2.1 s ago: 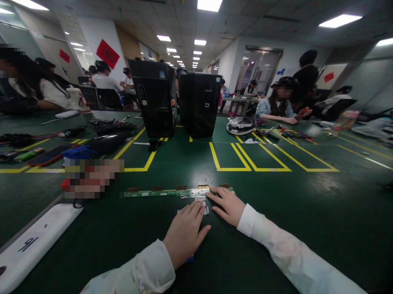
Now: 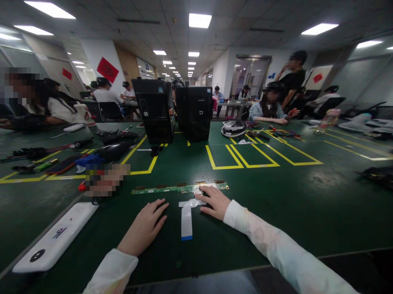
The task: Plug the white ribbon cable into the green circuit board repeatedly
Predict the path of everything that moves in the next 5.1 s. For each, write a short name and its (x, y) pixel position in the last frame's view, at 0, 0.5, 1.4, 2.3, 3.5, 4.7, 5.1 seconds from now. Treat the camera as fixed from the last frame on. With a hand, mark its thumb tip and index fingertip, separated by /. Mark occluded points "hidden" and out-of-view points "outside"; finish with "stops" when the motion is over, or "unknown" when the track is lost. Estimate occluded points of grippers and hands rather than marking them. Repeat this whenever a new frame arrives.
white ribbon cable: (187, 214) (228, 207) (277, 178) (228, 186) (178, 225) stops
long green circuit board: (181, 188) (218, 184) (292, 176) (300, 176) (301, 176) (231, 180) (204, 184)
left hand: (165, 217)/(169, 204) (165, 217)/(169, 203) (165, 216)/(169, 204) (166, 216)/(169, 203) (178, 194)/(180, 185) (180, 194)/(181, 185) (194, 223)/(197, 211)
right hand: (200, 210)/(195, 195) (240, 205)/(233, 193) (290, 186)/(297, 184) (239, 185)/(236, 180) (272, 172)/(282, 170) (245, 201)/(240, 188) (220, 204)/(214, 190)

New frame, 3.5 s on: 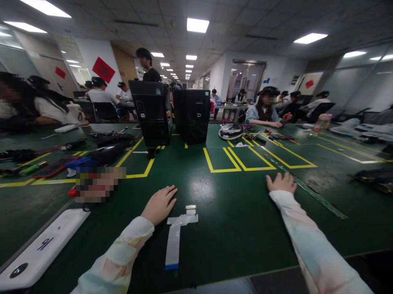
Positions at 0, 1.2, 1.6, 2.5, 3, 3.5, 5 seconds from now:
white ribbon cable: (175, 232) (175, 232) (174, 232) (192, 235) (195, 231) (195, 226) (193, 221)
long green circuit board: (297, 180) (229, 184) (202, 188) (189, 187) (182, 193) stops
left hand: (175, 199)/(177, 189) (177, 199)/(178, 189) (192, 229)/(195, 217) (209, 221)/(211, 212) (212, 223)/(211, 209) (212, 222)/(210, 205) (211, 218)/(210, 205)
right hand: (268, 175)/(279, 173) (243, 205)/(238, 191) (218, 209)/(212, 194) (214, 199)/(209, 190) (213, 207)/(206, 195) stops

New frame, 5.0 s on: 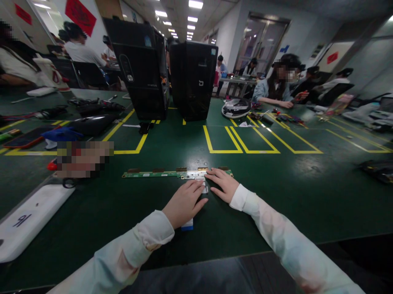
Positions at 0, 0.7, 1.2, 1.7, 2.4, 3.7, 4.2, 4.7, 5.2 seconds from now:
white ribbon cable: (188, 200) (187, 203) (222, 202) (271, 174) (284, 164) (269, 168) (185, 205) (172, 218) (172, 217)
long green circuit board: (177, 174) (180, 177) (218, 183) (292, 174) (308, 165) stops
left hand: (208, 200)/(207, 187) (194, 194)/(195, 182) (164, 208)/(163, 194) stops
right hand: (211, 189)/(204, 176) (204, 193)/(197, 180) (237, 198)/(230, 185) (288, 181)/(290, 176) (295, 172)/(302, 173) (281, 175)/(282, 169) (204, 208)/(197, 191) (198, 213)/(190, 190) (310, 178)/(320, 182)

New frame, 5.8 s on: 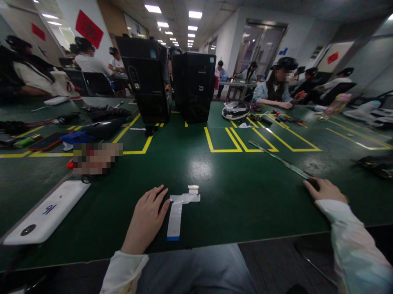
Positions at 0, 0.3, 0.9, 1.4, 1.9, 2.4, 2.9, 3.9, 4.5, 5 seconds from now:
white ribbon cable: (177, 210) (177, 210) (177, 210) (179, 208) (188, 198) stops
long green circuit board: (289, 166) (268, 166) (214, 165) (178, 172) (178, 169) (180, 167) (179, 168) stops
left hand: (170, 200)/(168, 189) (169, 200)/(168, 189) (169, 201)/(167, 189) (186, 212)/(192, 197) (206, 199)/(204, 187) (208, 201)/(204, 183) (208, 199)/(204, 183) (207, 199)/(204, 183) (208, 197)/(205, 182) (187, 192)/(186, 179)
right hand: (304, 181)/(309, 180) (299, 183)/(296, 176) (243, 169)/(238, 163) (208, 181)/(202, 174) (207, 180)/(202, 173) (208, 182)/(200, 175) (208, 181)/(201, 175) (209, 185)/(201, 174) (210, 183)/(202, 170) (211, 179)/(202, 176)

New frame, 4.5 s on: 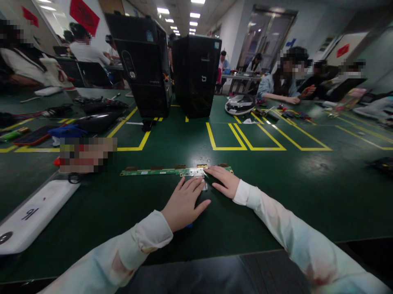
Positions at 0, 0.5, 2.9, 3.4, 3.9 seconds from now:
long green circuit board: (177, 171) (177, 172) hidden hidden (356, 178)
left hand: (210, 201)/(207, 184) (187, 196)/(186, 181) (159, 213)/(160, 198) stops

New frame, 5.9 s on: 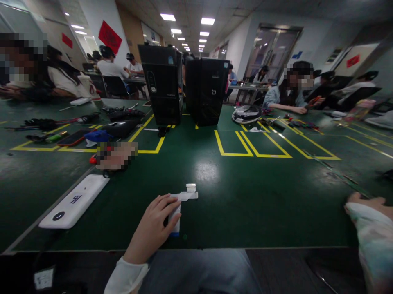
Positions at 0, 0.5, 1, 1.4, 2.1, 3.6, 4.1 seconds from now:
white ribbon cable: (177, 207) (177, 207) (178, 209) (179, 209) (193, 206) (198, 198) (196, 198)
long green circuit board: (350, 183) (310, 179) (262, 173) (209, 167) (197, 167) (192, 167) (191, 168)
left hand: (179, 214)/(182, 202) (175, 212)/(179, 200) (181, 219)/(186, 203) (181, 220)/(185, 203) (196, 219)/(204, 199) (214, 197)/(212, 184) (212, 196)/(212, 184)

